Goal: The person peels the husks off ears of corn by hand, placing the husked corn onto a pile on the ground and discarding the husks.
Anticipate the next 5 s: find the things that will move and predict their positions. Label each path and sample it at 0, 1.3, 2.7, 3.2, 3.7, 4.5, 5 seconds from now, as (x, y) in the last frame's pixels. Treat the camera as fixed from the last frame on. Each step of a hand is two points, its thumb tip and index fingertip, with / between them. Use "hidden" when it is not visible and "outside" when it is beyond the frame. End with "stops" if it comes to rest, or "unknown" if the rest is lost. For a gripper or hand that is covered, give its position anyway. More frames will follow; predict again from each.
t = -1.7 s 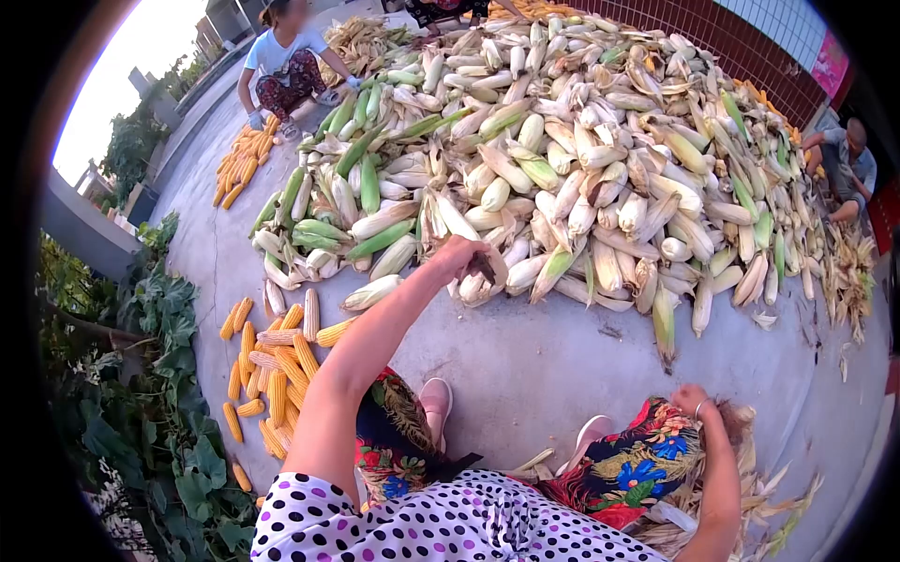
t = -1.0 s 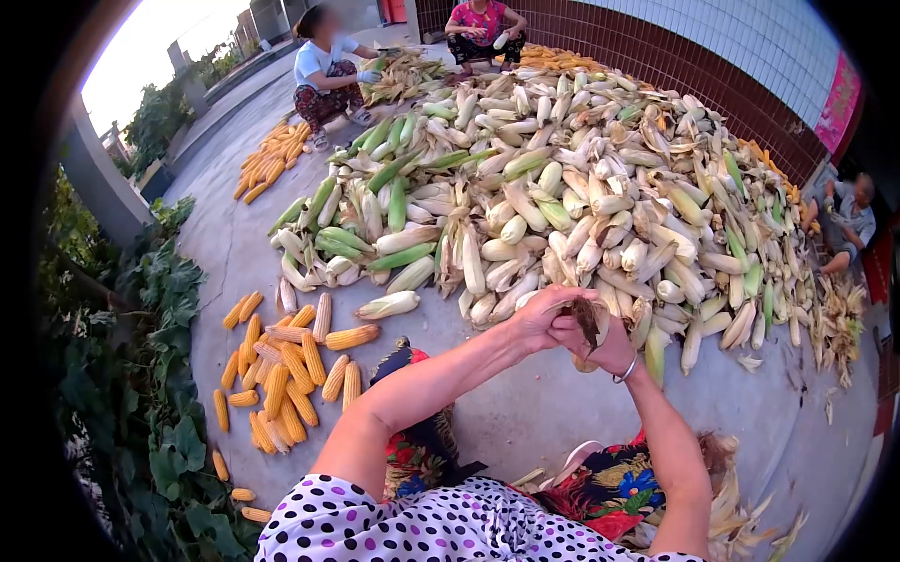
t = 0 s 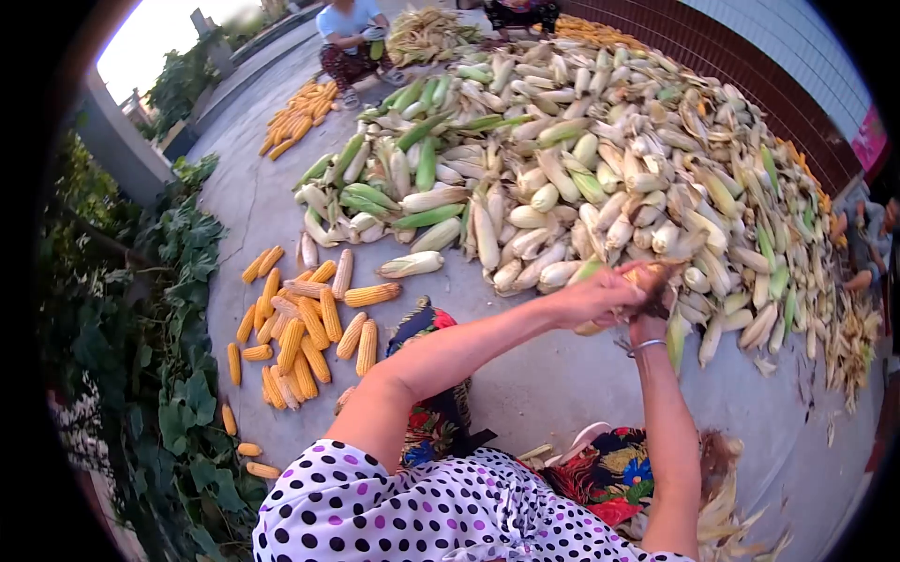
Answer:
ear of corn: (626, 295) (610, 312) (613, 323) (652, 331) (486, 252) hidden hidden
bunch of corn husks: hidden hidden (707, 263) (742, 277) (759, 381) hidden hidden
left hand: (641, 296)/(621, 315) (607, 279)/(627, 302) (619, 342)/(616, 330) (669, 332)/(664, 334) (507, 253)/(492, 256) (444, 263)/(444, 266) (567, 243)/(571, 257)
right hand: (645, 271)/(636, 267) (642, 280)/(612, 286) (672, 273)/(664, 274) (717, 268)/(714, 279) (734, 402)/(740, 406) (619, 284)/(635, 291) (610, 297)/(609, 300)

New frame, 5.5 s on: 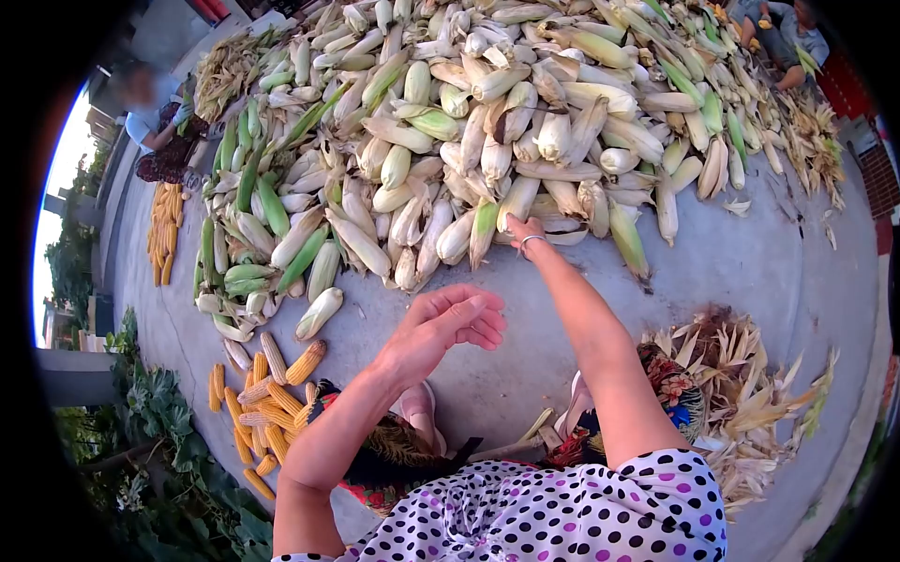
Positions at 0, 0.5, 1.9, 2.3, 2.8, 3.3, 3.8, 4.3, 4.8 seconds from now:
ear of corn: (517, 201) (482, 241) (450, 464) (535, 474) (464, 466) (425, 466) (450, 467) (516, 432) (371, 346)
bunch of corn husks: hidden hidden hidden (477, 421) (533, 310) (525, 237) (547, 207) (600, 170) hidden
left hand: (478, 298)/(498, 305) (427, 234)/(441, 237) (397, 333)/(399, 338) (440, 417)/(466, 433) (495, 397)/(498, 364) (462, 377)/(469, 361) (484, 404)/(478, 383) (539, 380)/(547, 362) (401, 312)/(389, 302)
right hand: (505, 213)/(515, 224) (487, 266)/(483, 257) (465, 335)/(466, 320) (627, 235)/(570, 266) (584, 212)/(563, 249) (480, 314)/(446, 314) (498, 266)/(487, 267) (581, 198)/(577, 218) (615, 229)/(628, 210)

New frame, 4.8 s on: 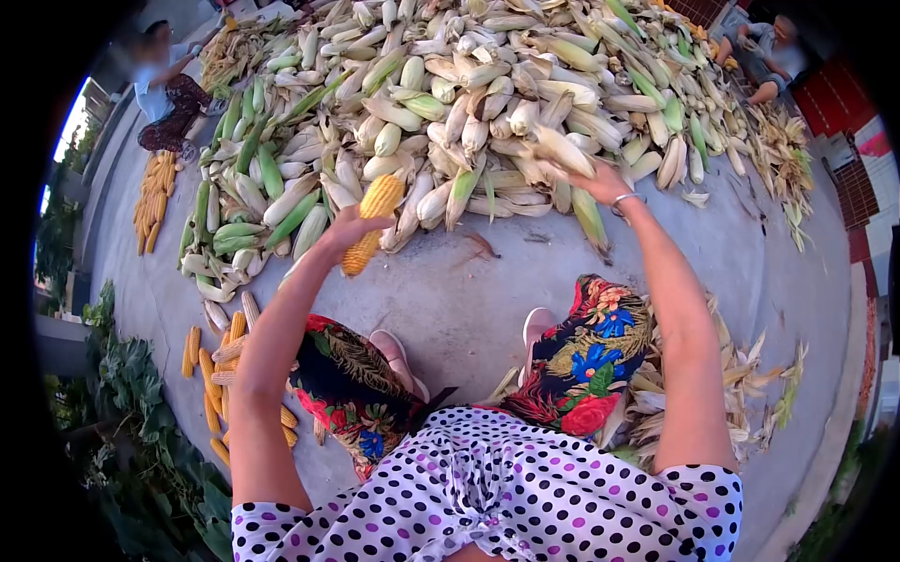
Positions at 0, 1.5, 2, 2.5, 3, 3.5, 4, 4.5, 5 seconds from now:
ear of corn: (562, 152) (478, 157) (411, 187) (389, 190) (388, 169) (405, 166) (507, 157) (545, 162) (458, 210)
left hand: (391, 224)/(380, 222) (405, 142)/(421, 166) (356, 140)/(369, 137) (329, 140)/(342, 136) (328, 133)/(340, 124) (372, 148)/(372, 136) (449, 179)/(452, 197) (471, 249)/(480, 268) (430, 168)/(476, 176)
right hand: (569, 179)/(582, 169) (506, 181)/(499, 188) (439, 245)/(444, 229) (416, 248)/(421, 213) (422, 218)/(427, 179) (400, 162)/(409, 144) (531, 110)/(523, 119) (583, 105)/(569, 115) (473, 138)/(470, 156)

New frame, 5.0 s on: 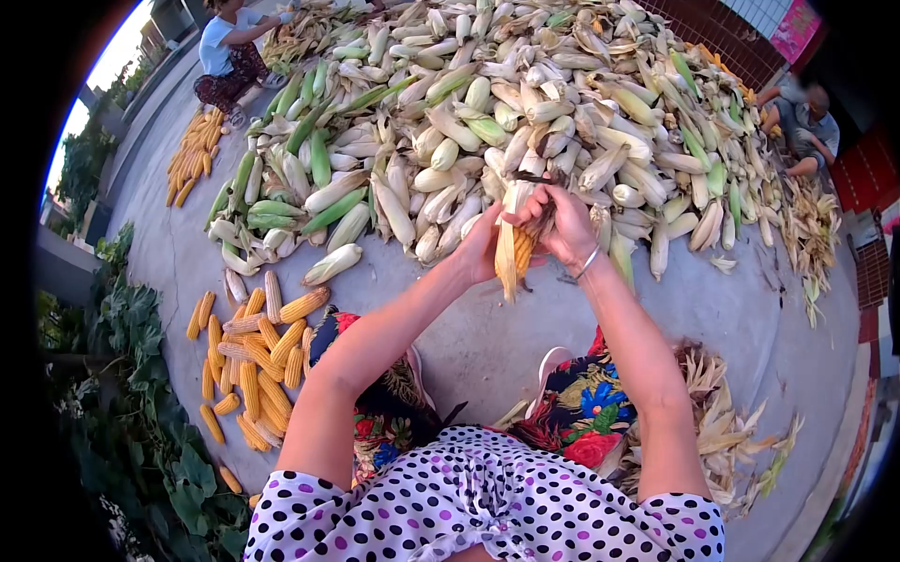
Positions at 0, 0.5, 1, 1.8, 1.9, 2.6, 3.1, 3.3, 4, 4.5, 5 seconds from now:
ear of corn: (519, 246) (521, 280) (494, 256) (513, 261) (517, 262) (542, 260) (517, 242) (420, 219) hidden hidden hidden
bunch of corn husks: hidden (594, 219) (540, 187) (598, 151) (601, 151) (630, 147) (566, 140) (587, 158) (678, 357) hidden hidden
left hand: (498, 199)/(539, 215) (522, 256)/(525, 283) (514, 262)/(506, 259) (523, 288)/(530, 264) (533, 288)/(537, 264) (554, 258)/(563, 263) (536, 247)/(526, 246) (441, 225)/(422, 219) (288, 247)/(288, 247) (494, 235)/(499, 234) (489, 210)/(498, 237)
right hand: (547, 180)/(543, 198) (648, 173)/(641, 187) (521, 192)/(507, 199) (577, 149)/(571, 174) (580, 143)/(573, 169) (612, 134)/(604, 163) (528, 160)/(521, 170) (578, 191)/(585, 201) (673, 342)/(673, 355) (591, 214)/(595, 203) (627, 206)/(636, 204)

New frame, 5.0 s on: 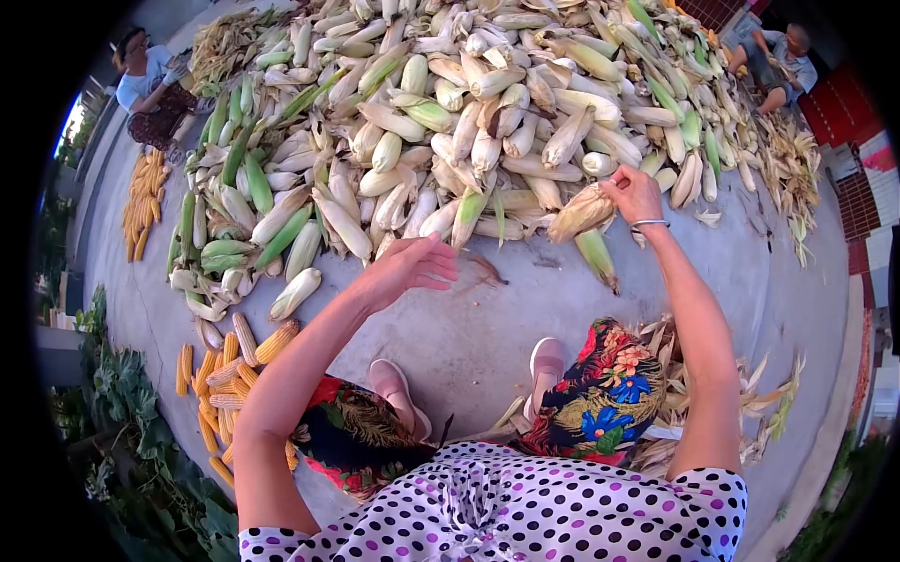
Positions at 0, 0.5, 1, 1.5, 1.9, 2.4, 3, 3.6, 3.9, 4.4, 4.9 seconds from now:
ear of corn: (582, 212) (465, 181) (387, 213) (406, 213) (428, 208) (571, 209) (469, 257) (438, 235) (480, 258) (494, 251) (535, 309)
bunch of corn husks: hidden hidden hidden hidden hidden hidden (500, 152) (507, 138) (564, 145) (582, 138) (575, 119)
left hand: (434, 231)/(453, 257) (367, 194)/(406, 186) (290, 195)/(300, 172) (329, 168)/(352, 161) (352, 183)/(368, 177) (468, 269)/(478, 307) (470, 220)/(495, 246) (453, 251)/(454, 229) (502, 297)/(492, 253) (488, 307)/(477, 237) (560, 337)/(553, 302)
right hand: (604, 187)/(614, 183) (564, 182)/(567, 185) (454, 262)/(455, 238) (393, 283)/(417, 235) (394, 204)/(422, 172) (635, 155)/(608, 157) (517, 153)/(510, 179) (557, 153)/(529, 178) (510, 160)/(490, 177) (527, 161)/(515, 164) (595, 115)/(576, 121)

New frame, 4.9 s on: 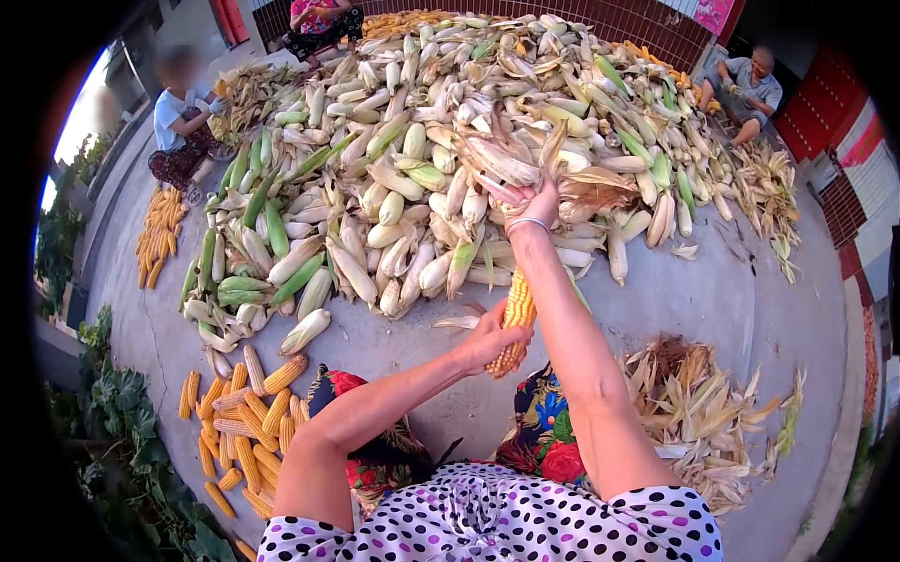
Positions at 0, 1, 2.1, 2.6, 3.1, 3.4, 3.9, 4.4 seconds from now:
ear of corn: hidden (529, 238) (499, 277) (427, 275) (432, 237) (422, 251) (416, 263) (418, 248)
left hand: (529, 332)/(524, 310) (243, 369)/(240, 372) (462, 271)/(463, 294) (427, 237)/(433, 244) (430, 226)/(424, 210) (390, 207)/(400, 205) (379, 210)/(398, 207) (380, 213)/(390, 213)
right hand: (546, 163)/(533, 170) (538, 259)/(549, 255) (507, 229)/(513, 249) (461, 361)/(461, 355) (430, 295)/(443, 249) (426, 302)/(443, 262) (416, 316)/(434, 277) (421, 279)/(429, 235)

